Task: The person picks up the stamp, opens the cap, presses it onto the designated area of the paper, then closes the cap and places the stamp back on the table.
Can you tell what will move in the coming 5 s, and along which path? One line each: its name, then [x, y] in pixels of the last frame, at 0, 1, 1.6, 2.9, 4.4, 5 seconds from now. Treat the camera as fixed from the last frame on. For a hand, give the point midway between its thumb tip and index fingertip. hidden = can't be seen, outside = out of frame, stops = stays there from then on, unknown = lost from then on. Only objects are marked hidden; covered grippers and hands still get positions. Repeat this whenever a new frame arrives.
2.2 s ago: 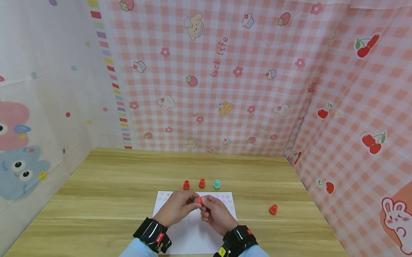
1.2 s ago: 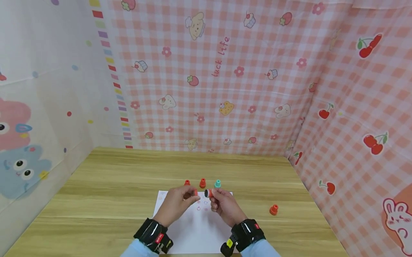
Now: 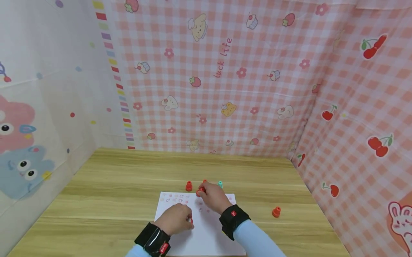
red stamp: [200, 192] hidden [192, 194] [191, 194] [194, 190] [207, 190]
red stamp cap: [191, 221] [189, 222] [190, 222] [191, 223] [188, 220] [191, 211]
left hand: [191, 221] [190, 223] [190, 223] [189, 224] [188, 220] [193, 210]
right hand: [197, 189] [192, 191] [191, 192] [189, 191] [192, 190] [204, 187]

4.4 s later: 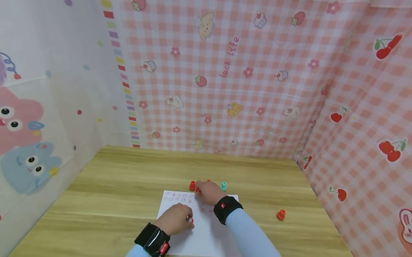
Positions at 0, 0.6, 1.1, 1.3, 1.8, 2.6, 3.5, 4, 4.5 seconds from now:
red stamp: [198, 190] [211, 190] [217, 195] [216, 198] [210, 200] [208, 196] [209, 201] [219, 196] [237, 188]
red stamp cap: [192, 220] [195, 211] [199, 203] [201, 203] [204, 200] [206, 195] [206, 200] [216, 198] hidden
left hand: [192, 220] [196, 210] [201, 203] [203, 200] [206, 200] [208, 196] [208, 199] [199, 210] [191, 219]
right hand: [196, 190] [208, 187] [213, 192] [213, 194] [208, 197] [207, 193] [208, 196] [216, 191] [233, 185]

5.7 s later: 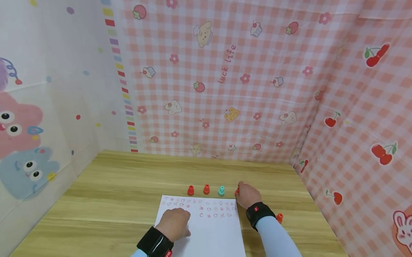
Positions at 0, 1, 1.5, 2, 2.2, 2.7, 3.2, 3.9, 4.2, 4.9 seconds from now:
red stamp: [279, 217] [279, 217] [279, 219] [276, 212] [274, 210] [272, 203] [259, 203] [237, 204] [232, 206] [216, 212]
red stamp cap: hidden hidden hidden hidden hidden hidden hidden [233, 204] [228, 206] [212, 213]
right hand: [235, 188] [268, 197] [273, 212] [274, 214] [274, 214] [265, 205] [252, 201] [234, 200] [229, 202] [215, 207]

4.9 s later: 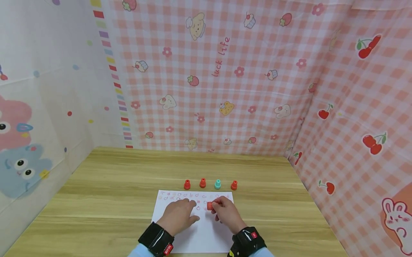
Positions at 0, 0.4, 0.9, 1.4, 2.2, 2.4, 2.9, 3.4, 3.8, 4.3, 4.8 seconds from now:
red stamp: [211, 206] [205, 208] [202, 208] [202, 205] [207, 202] [209, 200] [203, 197] [197, 195] [194, 196] [190, 199] [190, 199]
red stamp cap: [209, 206] [202, 208] [199, 207] [200, 205] [198, 203] [197, 207] [197, 222] [197, 228] [195, 227] [190, 226] [185, 222]
left hand: [197, 209] [199, 206] [201, 205] [204, 205] [201, 204] [198, 208] [198, 223] [196, 229] [194, 228] [190, 227] [185, 222]
right hand: [211, 200] [205, 203] [201, 203] [202, 200] [207, 197] [208, 194] [202, 191] [194, 193] [192, 194] [189, 196] [190, 197]

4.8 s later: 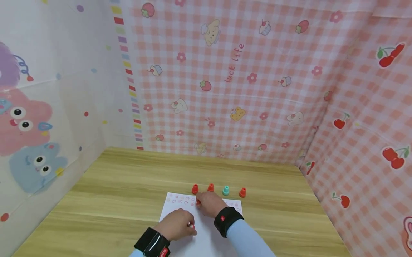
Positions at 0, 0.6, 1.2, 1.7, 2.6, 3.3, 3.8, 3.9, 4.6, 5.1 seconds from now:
red stamp: [198, 203] [198, 204] [198, 203] [198, 203] [210, 196] [204, 198] [200, 197] [200, 195] [199, 196] [198, 199]
red stamp cap: [193, 226] [187, 221] [185, 219] [187, 217] [188, 205] [197, 198] [198, 196] [197, 195] [197, 196] [196, 200]
left hand: [193, 227] [189, 221] [188, 220] [189, 218] [190, 205] [200, 198] [201, 196] [201, 195] [201, 196] [202, 198]
right hand: [198, 201] [197, 202] [197, 201] [197, 202] [207, 194] [202, 196] stops

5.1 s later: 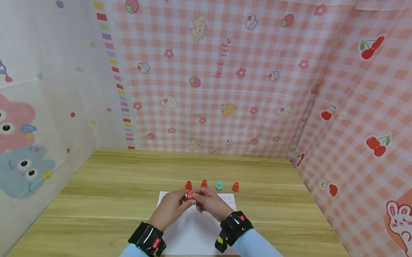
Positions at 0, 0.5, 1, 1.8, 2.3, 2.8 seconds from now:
red stamp: [191, 196] [195, 184] [186, 180] [173, 182] hidden hidden
red stamp cap: [188, 196] [192, 185] [184, 182] hidden hidden hidden
left hand: [194, 195] [183, 199] [172, 209] [162, 207] stops
right hand: [191, 192] [194, 180] [185, 178] [175, 179] stops

